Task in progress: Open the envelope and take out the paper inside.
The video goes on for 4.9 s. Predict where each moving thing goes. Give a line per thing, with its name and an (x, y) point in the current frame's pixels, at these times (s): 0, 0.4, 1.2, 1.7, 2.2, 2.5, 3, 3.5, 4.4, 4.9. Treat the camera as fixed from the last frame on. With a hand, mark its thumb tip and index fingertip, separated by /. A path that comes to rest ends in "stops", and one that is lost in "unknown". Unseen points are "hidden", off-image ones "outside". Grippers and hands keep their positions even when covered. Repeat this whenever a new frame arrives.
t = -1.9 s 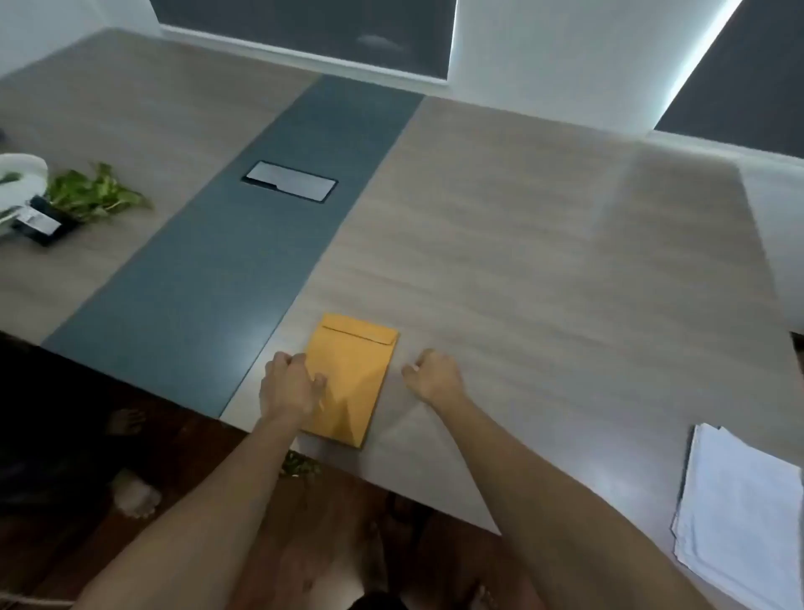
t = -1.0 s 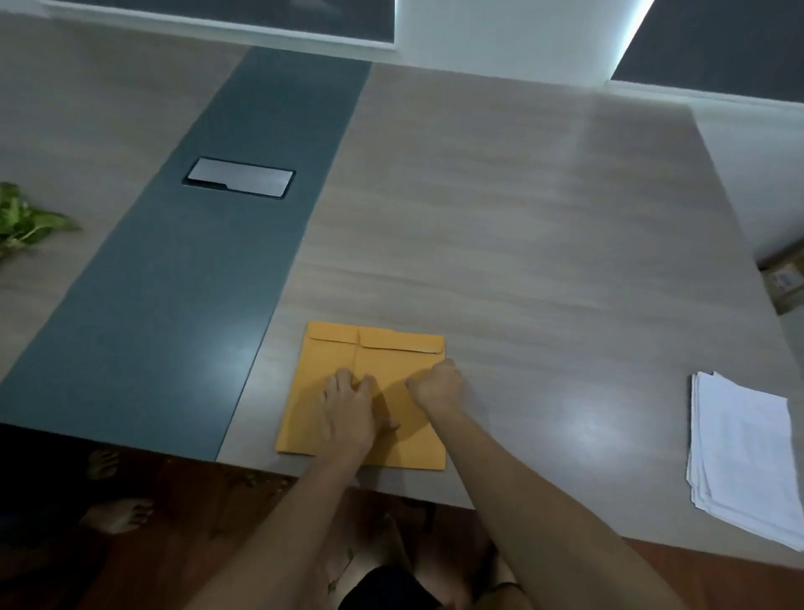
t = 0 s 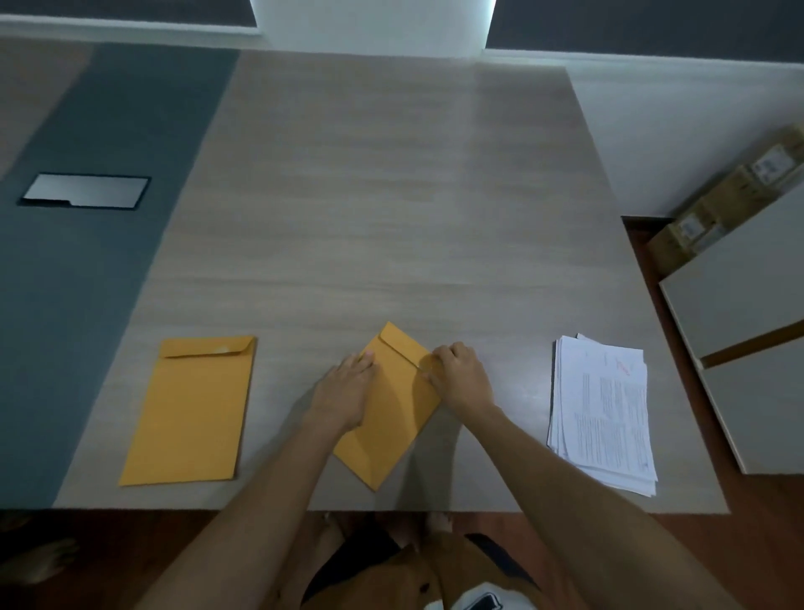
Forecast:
yellow envelope: (384, 405) (386, 406) (382, 395) (366, 384) (368, 400) stops
printed sheets with red mark: (604, 411) (604, 411) (604, 411) (604, 411) (599, 408) (597, 406) (598, 406) (599, 386) (407, 338) (391, 377)
left hand: (359, 413)/(375, 354) (363, 417)/(375, 355) (344, 381)/(377, 347) (466, 384)/(462, 372) (571, 406)/(549, 394) (587, 402)/(563, 388) (586, 398)/(573, 387) (581, 384)/(577, 375) (348, 357)/(331, 336) (364, 397)/(351, 375)
right hand: (425, 370)/(437, 352) (437, 379)/(436, 372) (440, 348)/(442, 344) (515, 362)/(518, 361) (621, 409)/(658, 416) (611, 409)/(652, 410) (610, 408)/(652, 407) (623, 391)/(653, 396) (441, 363)/(448, 346) (422, 388)/(428, 374)

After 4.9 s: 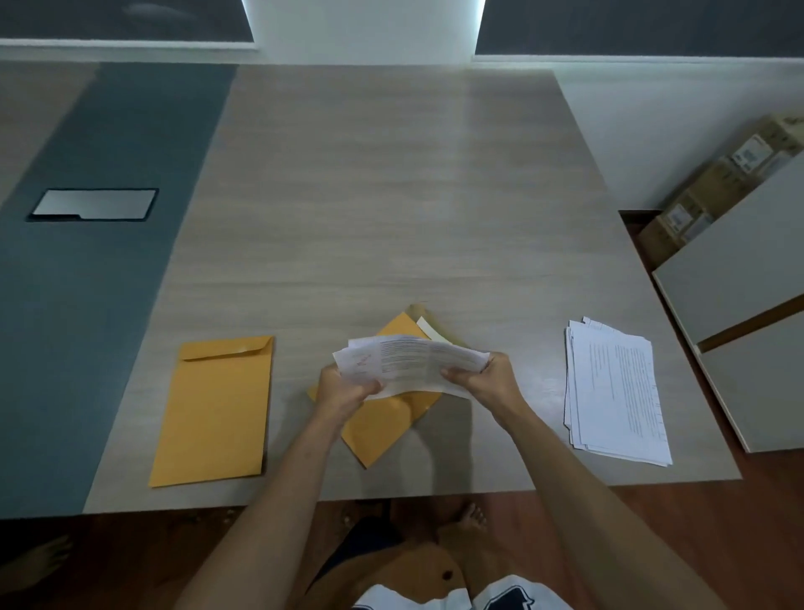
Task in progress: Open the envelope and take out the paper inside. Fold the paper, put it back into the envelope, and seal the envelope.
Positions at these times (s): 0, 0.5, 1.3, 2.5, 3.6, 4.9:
yellow envelope: (387, 400) (387, 400) (393, 399) (392, 392) (380, 380) (376, 374)
printed sheets with red mark: (410, 366) (397, 375) (388, 371) (406, 352) (498, 316) (459, 359)
white adhesive backing strip: (432, 331) (432, 331) (441, 319) (495, 304) stops
left hand: (385, 386)/(371, 366) (374, 389)/(361, 369) (365, 384)/(358, 365) (382, 369)/(371, 347) (448, 351)/(388, 336) (444, 367)/(396, 331)
right hand: (442, 373)/(447, 360) (471, 314)/(456, 328) (452, 323)/(453, 318) (438, 364)/(442, 352) (523, 321)/(534, 314) (482, 363)/(475, 347)

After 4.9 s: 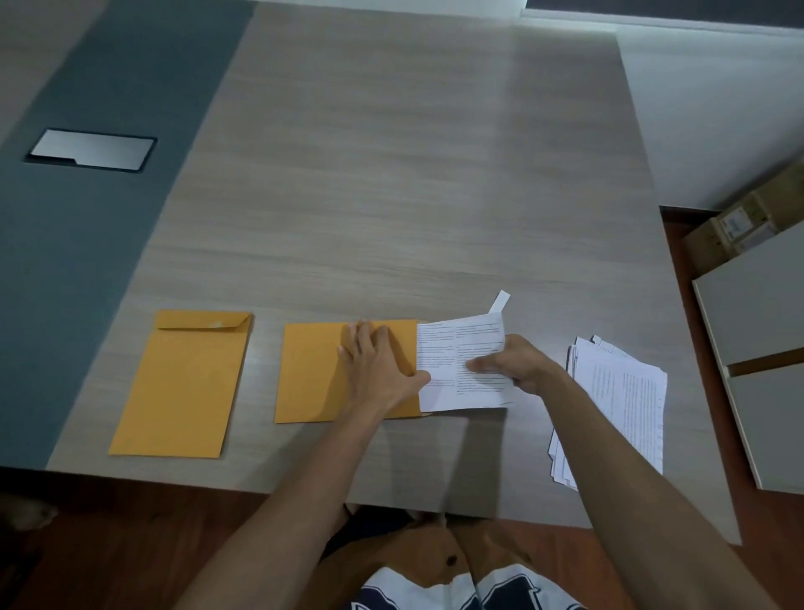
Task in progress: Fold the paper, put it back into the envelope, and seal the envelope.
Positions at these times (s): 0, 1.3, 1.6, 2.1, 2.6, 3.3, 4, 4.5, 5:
yellow envelope: (352, 371) (362, 381) (356, 380) (361, 396) (361, 398) (378, 398) (417, 267) stops
yellow envelope: (183, 382) (183, 382) (183, 382) (183, 382) (183, 382) (183, 382) (183, 382) (183, 382) (204, 383)
left hand: (425, 373)/(381, 326) (411, 429)/(405, 320) (409, 416)/(383, 343) (366, 365)/(358, 336) (380, 362)/(384, 325) (387, 395)/(376, 329) (415, 282)/(391, 220) (356, 297)/(332, 266) (185, 409)/(131, 379)
right hand: (468, 375)/(464, 355) (426, 363)/(419, 365) (444, 347)/(447, 347) (409, 367)/(415, 359) (398, 372)/(408, 362) (394, 393)/(438, 352) (425, 275)/(452, 220) (377, 282)/(385, 257) (220, 368)/(246, 368)

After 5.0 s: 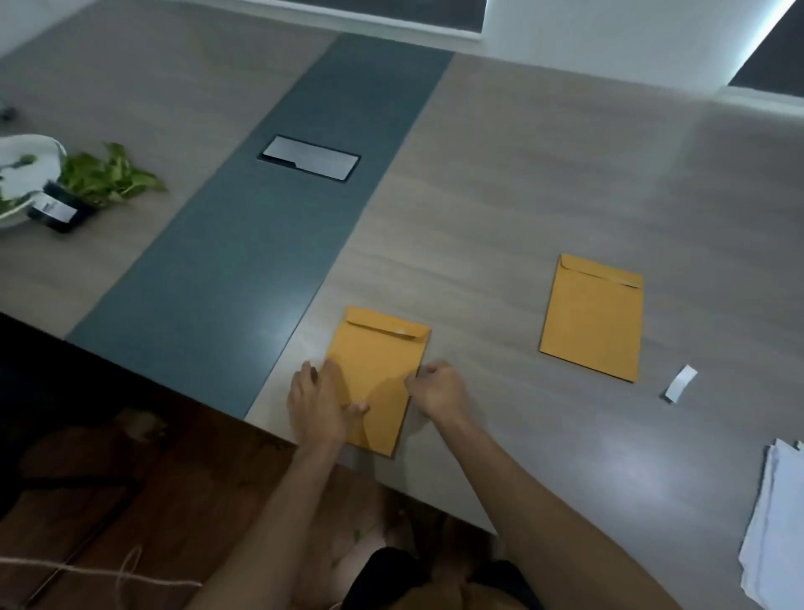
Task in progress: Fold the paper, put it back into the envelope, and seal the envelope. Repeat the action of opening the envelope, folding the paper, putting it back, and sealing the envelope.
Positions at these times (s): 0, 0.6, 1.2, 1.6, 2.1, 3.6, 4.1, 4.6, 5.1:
yellow envelope: (373, 380) (458, 408) (569, 470) (564, 471) (552, 461) (547, 453) stops
printed white sheets: (779, 528) (779, 528) (779, 528) (779, 528) (779, 528) (759, 525) (758, 525) (766, 523) (733, 419)
left hand: (365, 401)/(327, 361) (453, 430)/(433, 378) (576, 498)/(568, 423) (574, 499)/(571, 424) (536, 482)/(560, 418) outside/(782, 515) outside/(797, 517) outside (774, 462)/(762, 440)
right hand: (406, 371)/(421, 377) (492, 390)/(502, 399) (627, 467)/(644, 476) (635, 439)/(632, 424) (641, 430)/(640, 431) outside outside outside outside

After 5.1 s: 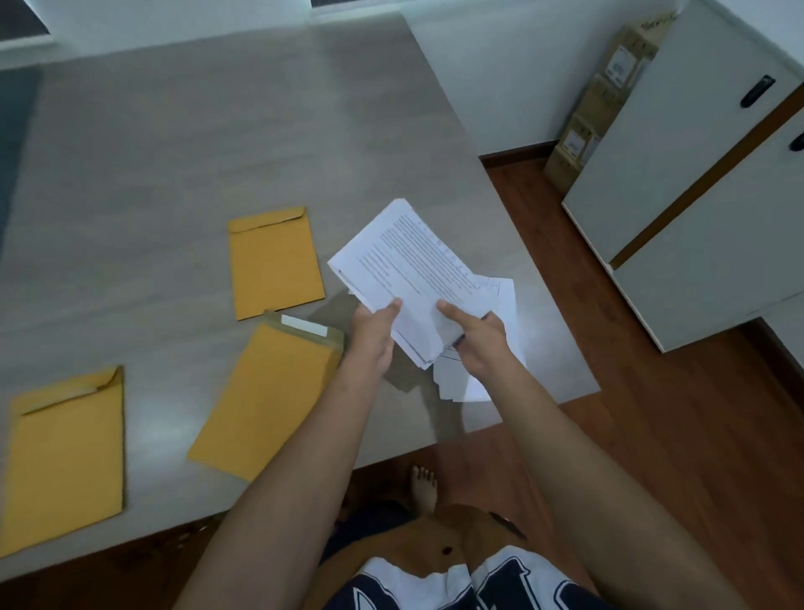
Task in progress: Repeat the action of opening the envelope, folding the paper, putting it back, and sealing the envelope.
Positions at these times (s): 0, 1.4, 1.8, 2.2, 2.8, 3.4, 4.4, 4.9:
yellow envelope: (268, 400) (276, 404) (280, 403) (273, 400) (263, 393) (266, 376) (251, 372) (262, 388)
printed white sheets: (410, 279) (336, 289) (335, 273) (338, 297) (332, 306) (318, 319) hidden hidden
left hand: (401, 301)/(394, 290) (302, 367)/(266, 330) (316, 372)/(277, 329) (313, 377)/(277, 328) (317, 389)/(276, 308) (327, 382)/(278, 297) (309, 380)/(264, 287) (316, 389)/(276, 322)
right hand: (438, 305)/(451, 297) (357, 286)/(369, 279) (357, 266)/(369, 262) (359, 283)/(366, 275) (343, 298)/(343, 290) (315, 316)/(316, 309) (299, 326)/(289, 330) (311, 318)/(315, 319)

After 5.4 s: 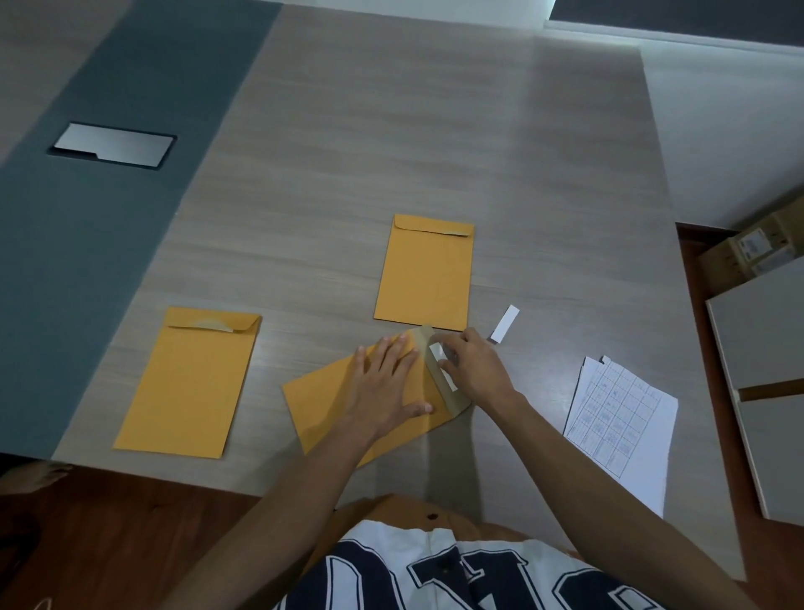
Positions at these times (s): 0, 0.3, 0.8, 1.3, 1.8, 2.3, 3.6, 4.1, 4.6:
white adhesive backing strip: (443, 365) (444, 367) (446, 368) (445, 369) (446, 368) (446, 368) (442, 364) (472, 317) (496, 309)
right hand: (442, 360)/(437, 336) (438, 356)/(441, 343) (433, 346)/(440, 343) (438, 351)/(441, 344) (439, 353)/(441, 344) (438, 351)/(441, 343) (445, 335)/(444, 340) (489, 303)/(490, 308) (519, 295)/(521, 300)

